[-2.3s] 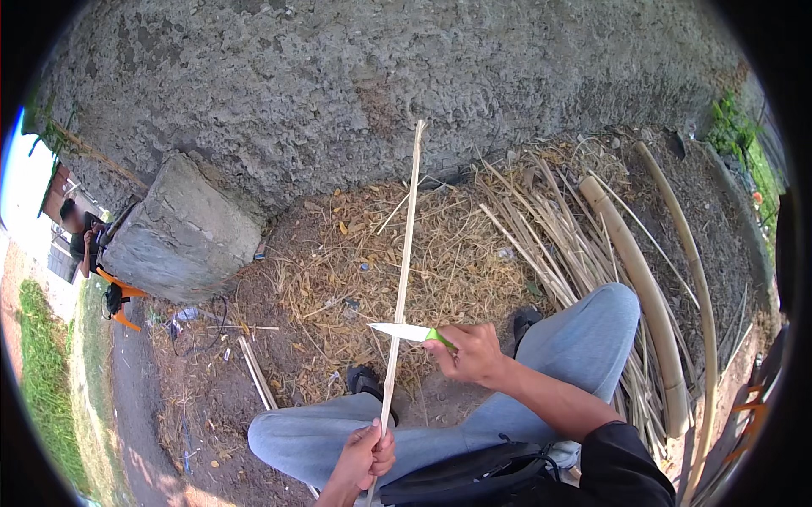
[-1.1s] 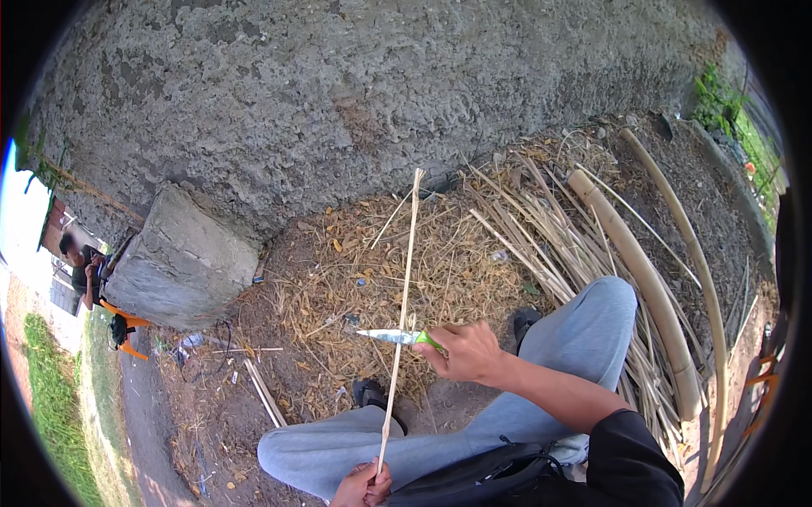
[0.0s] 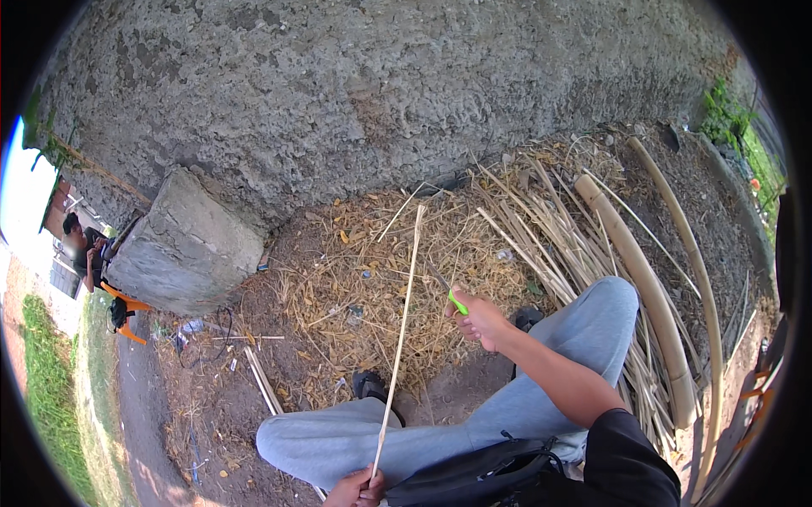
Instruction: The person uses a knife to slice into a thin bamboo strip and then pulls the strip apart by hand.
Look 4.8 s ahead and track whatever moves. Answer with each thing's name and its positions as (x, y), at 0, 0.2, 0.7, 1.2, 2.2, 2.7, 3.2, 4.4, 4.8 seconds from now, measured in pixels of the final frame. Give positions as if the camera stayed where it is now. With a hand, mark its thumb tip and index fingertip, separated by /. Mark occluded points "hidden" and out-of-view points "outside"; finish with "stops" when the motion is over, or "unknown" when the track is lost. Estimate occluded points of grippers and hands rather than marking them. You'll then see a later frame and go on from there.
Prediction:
knife with green handle: (452, 297) (423, 336) (413, 373) (411, 352) (425, 320) (418, 340) (421, 342) (439, 303) (445, 305)
thin bamboo strip: (396, 368) (393, 341) (397, 325) (388, 324) (401, 333) (401, 326) (406, 331) (403, 359) (410, 369)
left hand: (370, 464)/(374, 482) (374, 433)/(380, 456) (384, 403)/(389, 429) (381, 407)/(390, 432) (382, 439)/(390, 454) (382, 446)/(387, 460) (384, 452)/(389, 466) (372, 492)/(374, 492) (364, 490)/outside
right hand: (456, 288)/(452, 318) (425, 341)/(434, 353) (412, 382)/(431, 376) (408, 362)/(422, 358) (423, 331)/(438, 328) (415, 349)/(434, 347) (419, 354)/(439, 352) (437, 311)/(449, 315) (442, 310)/(457, 309)

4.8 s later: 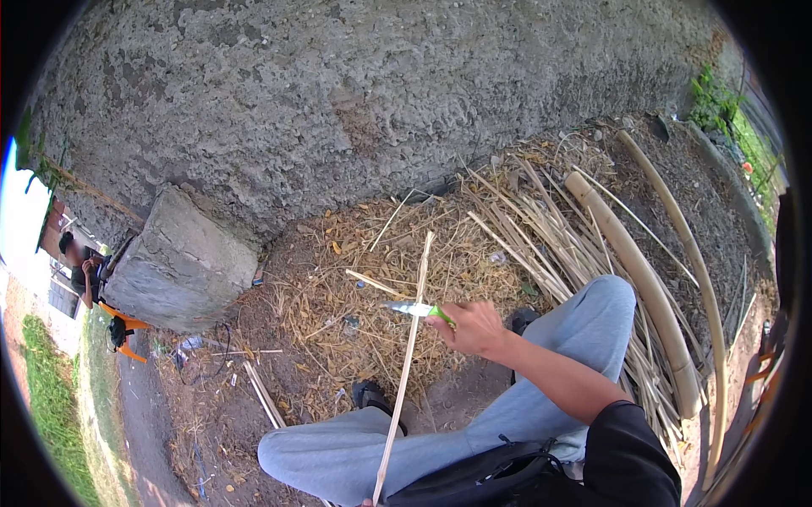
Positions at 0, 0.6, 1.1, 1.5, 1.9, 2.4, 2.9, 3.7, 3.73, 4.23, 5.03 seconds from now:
knife with green handle: (434, 312) (435, 288) (435, 283) (436, 260) (473, 222) (474, 253) (431, 316) (455, 271) (457, 273) (458, 288) (451, 297)
thin bamboo strip: (405, 378) (397, 384) (391, 381) (409, 374) (422, 370) (387, 367) (336, 392) (457, 180) (463, 179) (485, 198) (473, 202)
left hand: (367, 499)/outside (370, 503)/outside (367, 506)/outside (373, 503)/outside outside (362, 504)/outside (274, 433)/(267, 447) (434, 344)/(423, 327) (430, 345)/(421, 331) (410, 351)/(414, 349) (406, 352)/(415, 358)
right hand: (431, 317)/(446, 315) (434, 293)/(447, 298) (453, 290)/(458, 287) (457, 263)/(461, 260) (469, 278)/(474, 272) (483, 259)/(495, 259) (429, 325)/(428, 304) (430, 291)/(439, 294) (431, 294)/(439, 296) (435, 309)/(439, 307) (432, 316)/(438, 316)

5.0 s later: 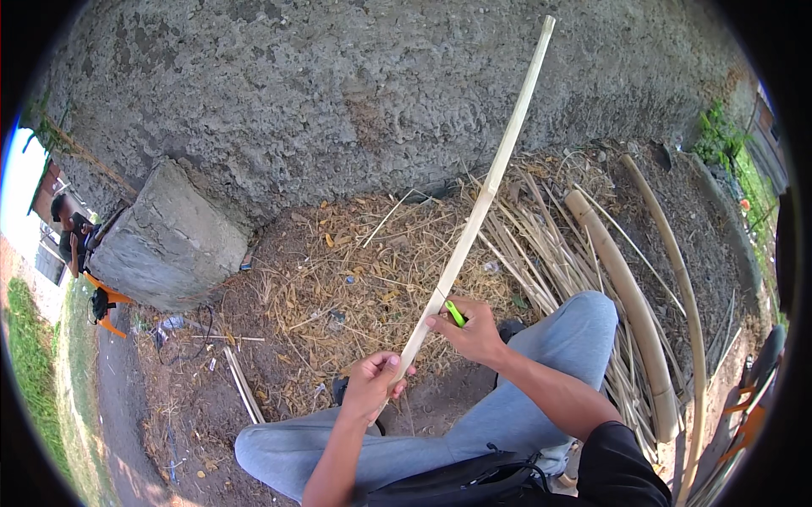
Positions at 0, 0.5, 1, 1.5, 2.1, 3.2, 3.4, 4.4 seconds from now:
knife with green handle: (449, 304) (470, 277) (506, 254) (494, 266) (441, 313) (418, 338) (417, 326) (424, 290)
thin bamboo strip: (481, 210) (486, 227) (464, 223) (454, 216) (418, 234) (404, 235) (396, 245) (397, 248)
left hand: (397, 355)/(406, 362) (395, 357)/(397, 351) (389, 356)/(385, 347) (383, 359)/(382, 351) (378, 351)/(394, 359) (380, 352)/(396, 368) (380, 353)/(395, 371) (366, 365)/(380, 387)
right hand: (428, 321)/(434, 322) (451, 294)/(451, 302) (491, 267)/(497, 268) (534, 291)/(490, 296) (439, 324)/(449, 318) (415, 348)/(432, 340) (415, 334)/(433, 329) (422, 306)/(434, 304)

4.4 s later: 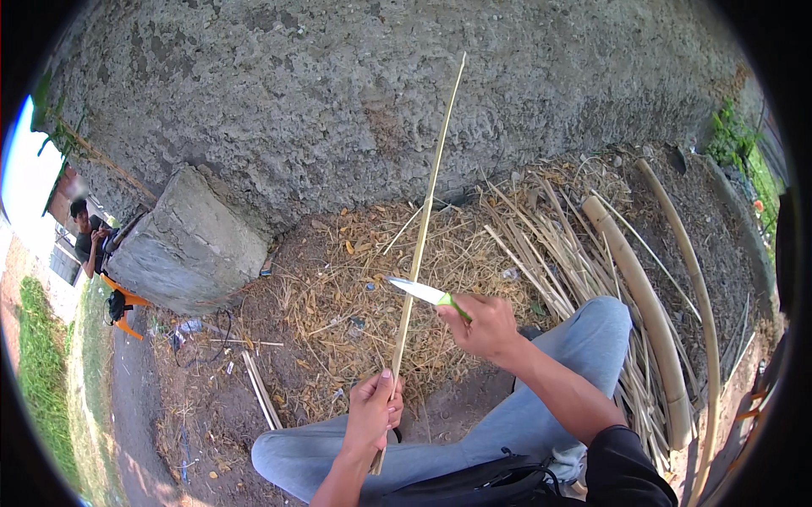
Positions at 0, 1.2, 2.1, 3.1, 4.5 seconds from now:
knife with green handle: (444, 299) (442, 297) (422, 291) (504, 231) (413, 372)
thin bamboo strip: (417, 257) (404, 303) (385, 305) (346, 344) (398, 271)
left hand: (386, 372)/(399, 393) (362, 441)/(374, 458) (364, 444)/(376, 463) outside (390, 405)/(398, 405)
right hand: (441, 314)/(453, 312) (425, 340)/(441, 337) (427, 291)/(439, 296) (500, 233)/(499, 251) (415, 384)/(419, 371)

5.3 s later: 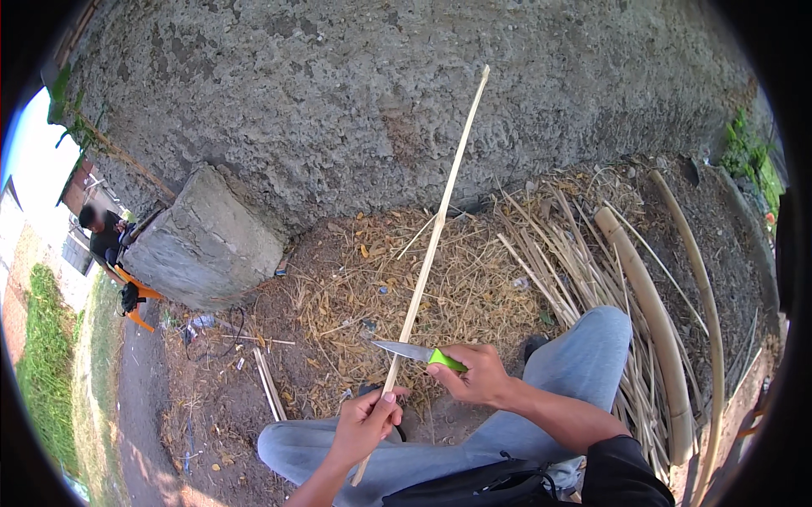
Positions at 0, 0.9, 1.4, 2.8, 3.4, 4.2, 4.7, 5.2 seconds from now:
knife with green handle: (434, 356) (465, 316) (565, 248) (599, 259) (592, 259) stops
thin bamboo strip: (424, 273) (395, 273) (393, 253) (483, 302) (487, 301) (487, 305) (483, 300) (478, 299)
left hand: (390, 394)/(405, 392) (367, 396)/(382, 394) (323, 408)/(334, 415) (373, 362)/(362, 350) (361, 369)/(352, 357) (364, 376)/(355, 370) (369, 377)/(355, 364) (364, 375)/(351, 366)
right hand: (431, 368)/(436, 357) (456, 332)/(463, 334) (541, 249)/(545, 273) (590, 240)/(575, 240) (581, 245)/(566, 247) (578, 248)/(570, 255) (572, 249)/(567, 252) (565, 250)/(561, 255)

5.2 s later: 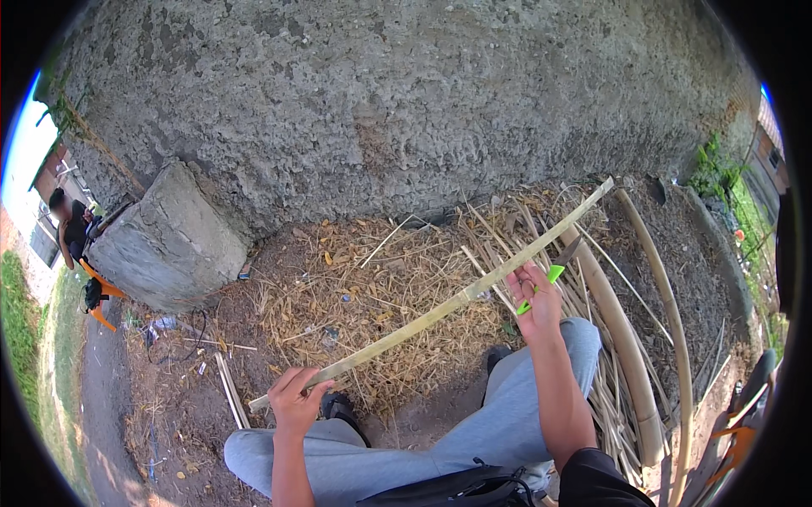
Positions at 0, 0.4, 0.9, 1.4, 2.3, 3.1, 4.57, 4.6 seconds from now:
knife with green handle: (557, 269) (556, 271) (556, 266) (552, 256) (537, 276) (504, 276) (411, 371) (417, 364)
thin bamboo strip: (444, 308) (439, 314) (435, 321) (439, 314) (445, 319) (407, 265) (414, 271) (414, 275)
left hand: (330, 382)/(317, 372) (330, 385)/(317, 373) (334, 383)/(322, 376) (329, 384)/(317, 378) (345, 389)/(332, 379) (326, 374)/(314, 377) (352, 414)/(361, 424) (351, 417)/(361, 427)
right hand: (531, 263)/(526, 267) (529, 263)/(522, 264) (530, 264)/(525, 267) (531, 260)/(525, 264) (529, 268)/(525, 270) (483, 278)/(473, 281) (409, 379)/(415, 364) (417, 365)/(424, 351)

